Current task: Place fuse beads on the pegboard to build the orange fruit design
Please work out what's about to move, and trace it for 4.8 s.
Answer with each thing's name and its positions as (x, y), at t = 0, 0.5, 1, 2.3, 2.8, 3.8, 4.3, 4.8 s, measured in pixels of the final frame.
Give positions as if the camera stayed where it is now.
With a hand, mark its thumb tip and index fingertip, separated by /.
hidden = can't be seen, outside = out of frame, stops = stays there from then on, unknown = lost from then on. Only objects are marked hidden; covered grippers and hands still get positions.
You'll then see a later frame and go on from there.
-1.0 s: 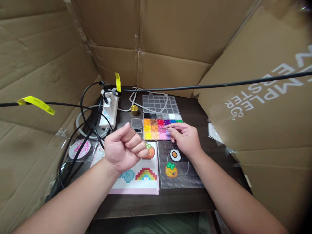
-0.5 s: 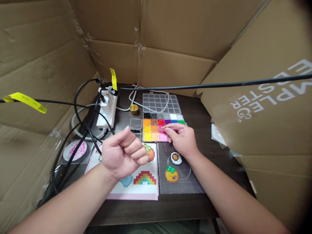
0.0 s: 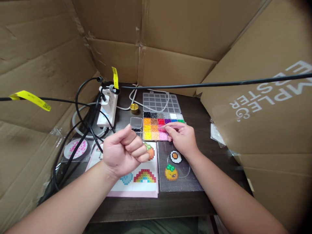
pink tweezers: (172, 127) (172, 127) (172, 127) (219, 153) (202, 182) (197, 185) (199, 185) (207, 142)
left hand: (134, 127)/(121, 146) (134, 127)/(121, 146) (133, 126)/(121, 146) (126, 118)/(119, 143) (129, 119)/(120, 144) (128, 119)/(120, 144) (127, 118)/(120, 144) (130, 123)/(121, 145)
right hand: (164, 126)/(163, 127) (165, 126)/(164, 128) (165, 126)/(163, 128) (208, 150)/(206, 150) (192, 177)/(186, 177) (189, 181)/(184, 180) (190, 181)/(187, 179) (192, 140)/(188, 137)

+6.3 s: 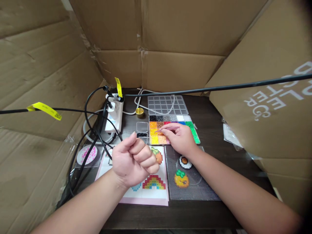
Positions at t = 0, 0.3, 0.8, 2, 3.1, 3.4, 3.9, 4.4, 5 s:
pink tweezers: (167, 129) (167, 130) (180, 125) (214, 193) (197, 135) (167, 128) (167, 129) (165, 131) (168, 128)
left hand: (138, 132)/(131, 155) (137, 132)/(130, 154) (137, 132)/(130, 153) (129, 124)/(128, 150) (140, 132)/(130, 153) (146, 136)/(133, 154) stops
right hand: (161, 129)/(160, 131) (162, 129)/(160, 130) (173, 123)/(170, 124) (203, 189)/(198, 188) (186, 137)/(183, 135) (162, 127)/(160, 127) stops

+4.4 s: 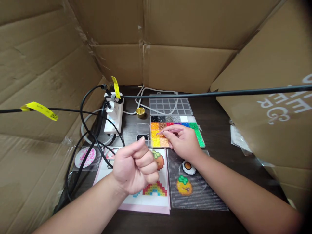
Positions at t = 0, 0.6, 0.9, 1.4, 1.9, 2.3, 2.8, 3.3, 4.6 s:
pink tweezers: (167, 133) (171, 130) (185, 127) (220, 199) (219, 204) (220, 205) (219, 204) (218, 203) (223, 204)
left hand: (145, 140)/(133, 160) (146, 140)/(133, 159) (144, 139)/(131, 158) (142, 138)/(129, 158) (143, 136)/(130, 157) stops
right hand: (163, 131)/(161, 133) (165, 129)/(163, 132) (178, 127)/(175, 128) (211, 192)/(203, 189) (209, 197)/(203, 195) (208, 197)/(202, 194) (207, 196)/(201, 193) (207, 196)/(201, 193) (213, 199)/(209, 194)

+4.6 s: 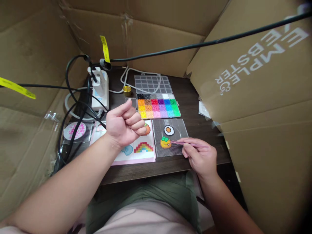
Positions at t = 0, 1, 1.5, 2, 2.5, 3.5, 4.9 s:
pink tweezers: (190, 144) (187, 144) (192, 140) (179, 103) (189, 149) (187, 146) (154, 103)
left hand: (131, 100)/(122, 119) (130, 100)/(122, 119) (131, 102)/(122, 120) (127, 100)/(119, 118) (130, 102)/(122, 120) (130, 102)/(123, 120) (121, 104)/(110, 117)
right hand: (184, 144)/(182, 141) (180, 142)/(176, 142) (187, 139)/(185, 137) (171, 102)/(168, 102) (184, 149)/(180, 147) (181, 145)/(177, 144) (148, 103)/(146, 105)

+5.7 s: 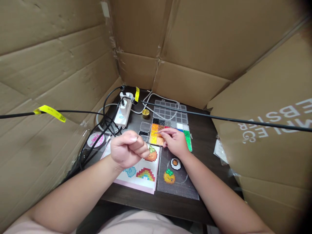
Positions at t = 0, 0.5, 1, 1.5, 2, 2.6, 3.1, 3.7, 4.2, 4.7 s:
pink tweezers: (164, 133) (165, 133) (165, 134) (165, 134) (165, 135) (165, 135) (174, 132) (196, 185) (191, 193) (191, 191)
left hand: (138, 138)/(126, 144) (139, 138)/(127, 145) (138, 139)/(126, 145) (139, 140)/(127, 145) (139, 140)/(127, 145) (139, 140)/(127, 145) (138, 138)/(127, 143) (140, 143)/(127, 145) (145, 132)/(131, 145) (145, 145)/(131, 145)
right hand: (161, 132)/(159, 133) (161, 132)/(159, 133) (161, 132)/(159, 133) (161, 133)/(159, 134) (161, 133)/(159, 134) (161, 133)/(158, 134) (169, 130)/(166, 130) (190, 182)/(186, 179) (185, 188)/(180, 187) (185, 187)/(180, 186)

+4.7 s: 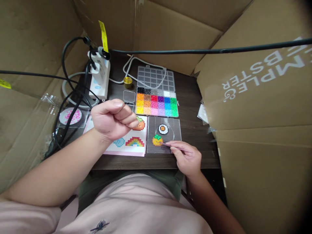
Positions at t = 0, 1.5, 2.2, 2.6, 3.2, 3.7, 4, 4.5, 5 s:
left hand: (125, 107)/(111, 113) (149, 122)/(137, 130) (156, 127)/(149, 132) (156, 130)/(153, 136) (157, 131)/(153, 136) (158, 132)/(152, 135) (158, 132)/(152, 135) (156, 128)/(150, 132) (153, 124)/(147, 128)

